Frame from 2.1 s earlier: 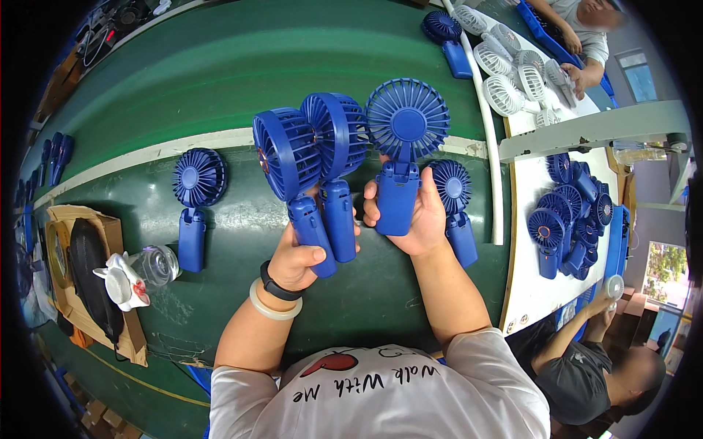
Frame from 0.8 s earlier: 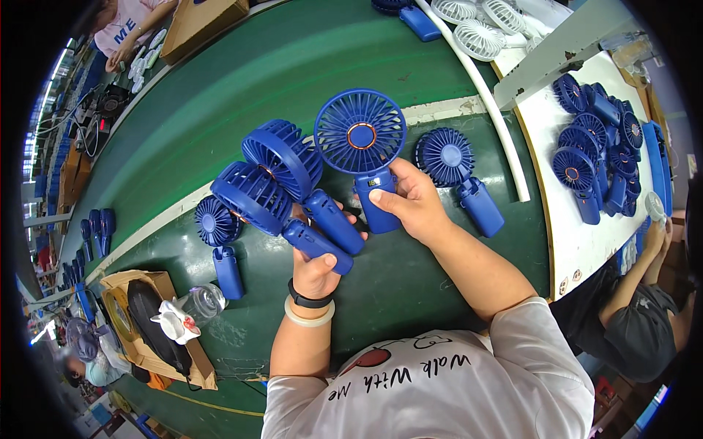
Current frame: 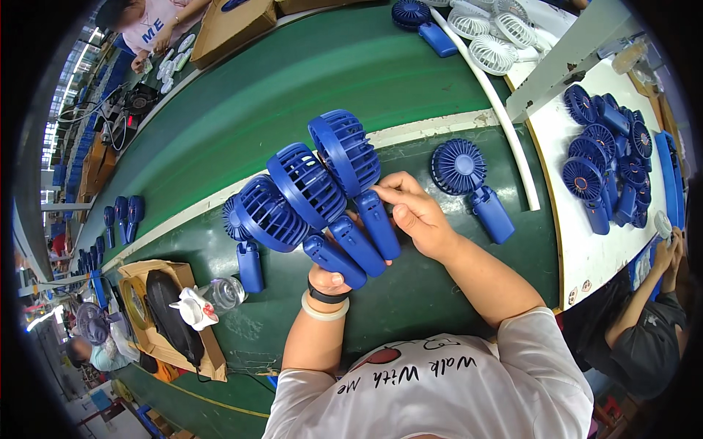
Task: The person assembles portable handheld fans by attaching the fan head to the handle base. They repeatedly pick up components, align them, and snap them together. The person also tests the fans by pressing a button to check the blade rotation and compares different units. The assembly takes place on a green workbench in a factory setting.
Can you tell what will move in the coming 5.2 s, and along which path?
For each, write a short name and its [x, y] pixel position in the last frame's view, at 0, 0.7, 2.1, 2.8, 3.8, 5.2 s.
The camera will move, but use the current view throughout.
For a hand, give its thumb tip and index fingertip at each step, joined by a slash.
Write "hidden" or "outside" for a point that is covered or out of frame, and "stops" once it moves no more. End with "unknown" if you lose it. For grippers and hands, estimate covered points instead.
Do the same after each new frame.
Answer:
pair of blue handheld fans: [308, 217] [361, 176] [573, 175] [577, 124] [590, 117] [590, 117]
blue handheld fan: [357, 178] [427, 181] [552, 231] [571, 148] [577, 132] [577, 132]
blue handheld fan: [244, 241] [244, 241] [244, 241] [244, 241] [311, 213] [266, 258]
blue handheld fan: [471, 187] [471, 187] [471, 187] [471, 187] [471, 187] [339, 191]
left hand: [336, 280]/[359, 214] [391, 263]/[336, 193] [376, 241]/[374, 205] [266, 262]/[225, 261] [329, 247]/[337, 217] [332, 300]/[301, 245]
right hand: [396, 212]/[369, 193] [448, 212]/[375, 197] [530, 270]/[557, 209] [578, 170]/[589, 138] [540, 211]/[543, 189] [342, 224]/[323, 205]

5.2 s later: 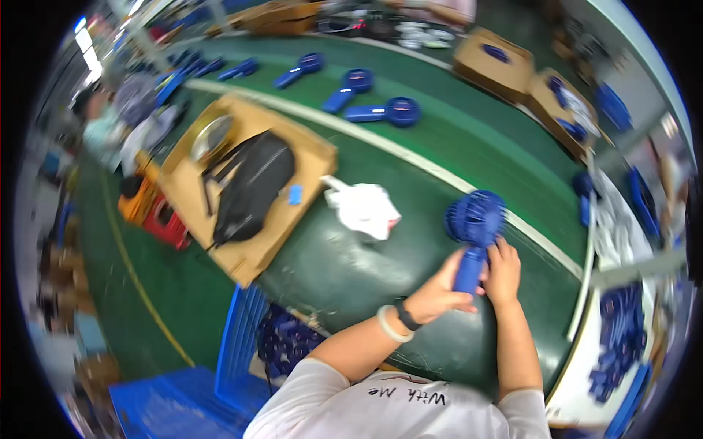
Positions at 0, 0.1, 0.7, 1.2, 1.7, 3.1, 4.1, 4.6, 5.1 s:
blue handheld fan: [473, 236] [461, 239] [451, 240] [486, 232] [515, 210] [508, 215] [517, 219] [494, 240] [487, 255]
blue handheld fan: [505, 241] [499, 235] [522, 267] [532, 291] [527, 304] stops
blue handheld fan: [584, 195] [584, 195] [584, 195] [584, 195] [584, 195] [584, 195] [582, 186] [572, 181] [563, 292]
left hand: [471, 298]/[469, 249] [461, 293]/[458, 257] [424, 244]/[445, 268] [471, 269]/[474, 249] [496, 233]/[499, 224] [491, 241]/[489, 233] [488, 229]/[505, 233] [460, 254]/[489, 256] [481, 292]/[481, 265]
right hand: [482, 260]/[487, 239] [498, 263]/[508, 244] [511, 292]/[523, 276] [527, 316]/[533, 299] [562, 242]/[569, 228] [595, 181]/[590, 170] [577, 213]/[582, 204] [575, 197]/[566, 197] [536, 320]/[553, 304]

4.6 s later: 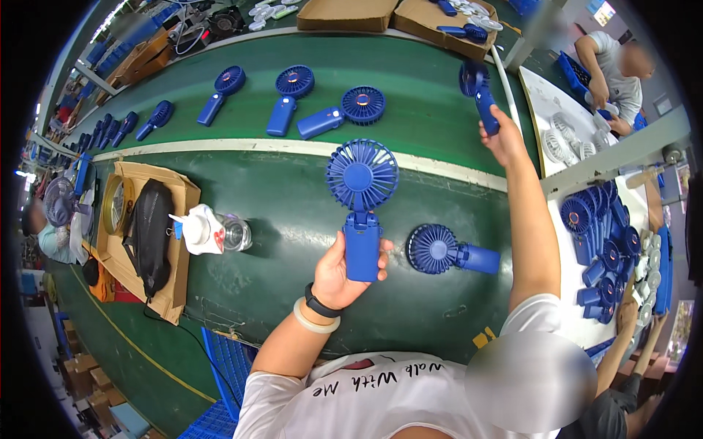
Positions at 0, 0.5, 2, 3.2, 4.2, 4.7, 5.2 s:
blue handheld fan: [362, 203] [373, 214] [438, 83] hidden hidden [430, 3] [430, 3]
blue handheld fan: [449, 252] [449, 252] [449, 252] [394, 227] [372, 217] [385, 50] [383, 59]
blue handheld fan: [479, 93] [496, 227] [479, 207] stops
left hand: [335, 229]/[372, 219] [375, 261]/[372, 229] [387, 282]/[385, 277] [378, 261]/[374, 234] [345, 248]/[381, 240] [338, 239]/[365, 230] [348, 250]/[366, 237]
right hand: [490, 110]/[481, 113] [477, 264]/[492, 242] [424, 85]/[421, 96] [402, 280]/[416, 243] [419, 222]/[435, 189] [414, 41]/[411, 45] [398, 66]/[400, 70]

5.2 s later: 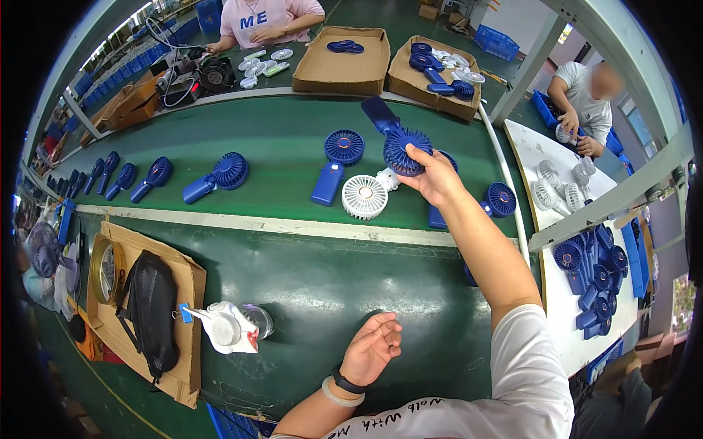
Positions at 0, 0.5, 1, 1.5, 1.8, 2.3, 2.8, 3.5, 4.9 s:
blue handheld fan: [398, 139] [382, 39] [368, 60] [368, 60] hidden hidden hidden hidden hidden
blue handheld fan: [337, 162] [337, 162] [354, 161] [354, 276] [383, 307] [398, 311] [384, 305] stops
white handheld fan: [372, 192] [372, 192] [372, 192] [372, 192] [372, 192] [372, 192] [372, 192] [389, 190] [443, 286]
left hand: [378, 331]/[392, 316] [379, 329]/[391, 314] [379, 329]/[390, 316] [377, 332]/[386, 311] [377, 332]/[391, 332] [384, 332]/[405, 310] [360, 332]/[395, 309] [355, 319]/[396, 308] [347, 312]/[384, 299]
right hand: [409, 145]/[407, 146] [369, 97]/[377, 79] [337, 204]/[344, 179] [409, 275]/[370, 249] [427, 330]/[389, 290] [417, 327]/[399, 302] [425, 288]/[423, 263] [406, 213]/[411, 180] [465, 283]/[424, 274]

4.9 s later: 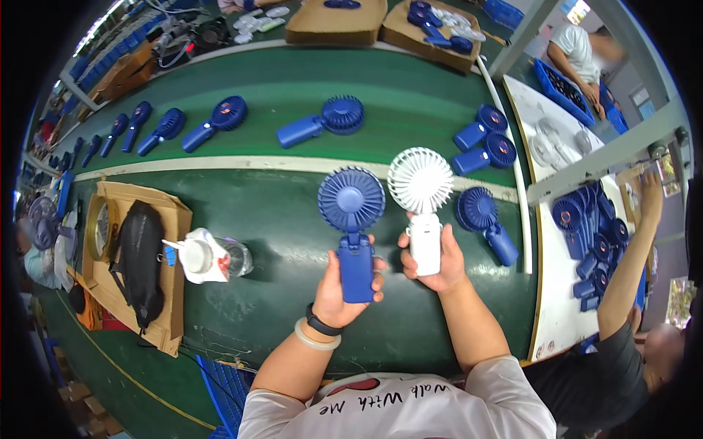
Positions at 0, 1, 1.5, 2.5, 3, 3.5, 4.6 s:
blue handheld fan: [354, 226] [355, 240] [362, 241] [352, 232] [345, 241] stops
white handheld fan: [422, 205] [418, 206] [417, 206] [420, 213] [424, 211] [474, 222] [590, 297]
left hand: [327, 247]/[368, 236] [367, 270]/[363, 244] [374, 270]/[370, 245] [374, 270]/[365, 242] [380, 290]/[376, 270] [369, 283]/[365, 263] [360, 280]/[359, 262]
right hand: [453, 222]/[410, 211] [454, 222]/[406, 216] [453, 223]/[405, 216] [409, 240]/[405, 221] [409, 240]/[406, 218] [442, 248]/[446, 219] [571, 300]/[562, 294]

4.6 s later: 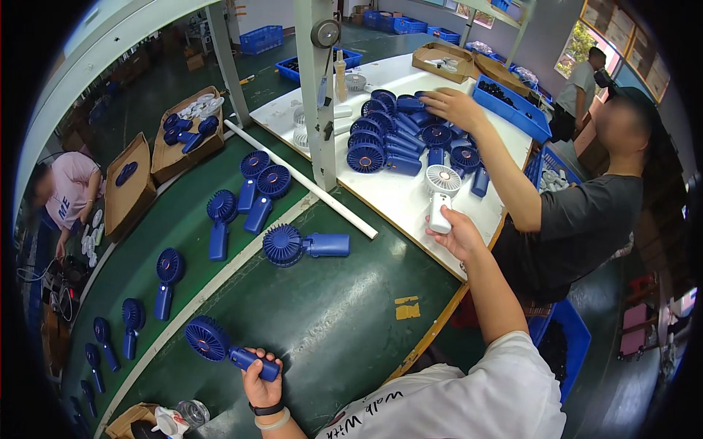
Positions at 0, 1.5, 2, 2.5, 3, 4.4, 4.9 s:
blue handheld fan: [302, 245] [302, 245] [302, 245] [302, 245] [254, 263] [248, 306] [241, 318]
blue handheld fan: [227, 348] [244, 340] [243, 340] [227, 350] [227, 350] [229, 366] [242, 355]
white handheld fan: [443, 194] [424, 125] stops
left hand: [259, 361]/[251, 351] [285, 356]/[266, 335] [284, 357]/[267, 338] [267, 359]/[250, 346] [266, 361]/[250, 346] [270, 360]/[252, 351] [285, 361]/[274, 350]
right hand: [443, 205]/[432, 209] [294, 370]/[281, 354] [289, 371]/[295, 361] [336, 223]/[324, 185] [283, 257]/[266, 281] [266, 339]/[243, 322] [268, 340]/[245, 325]

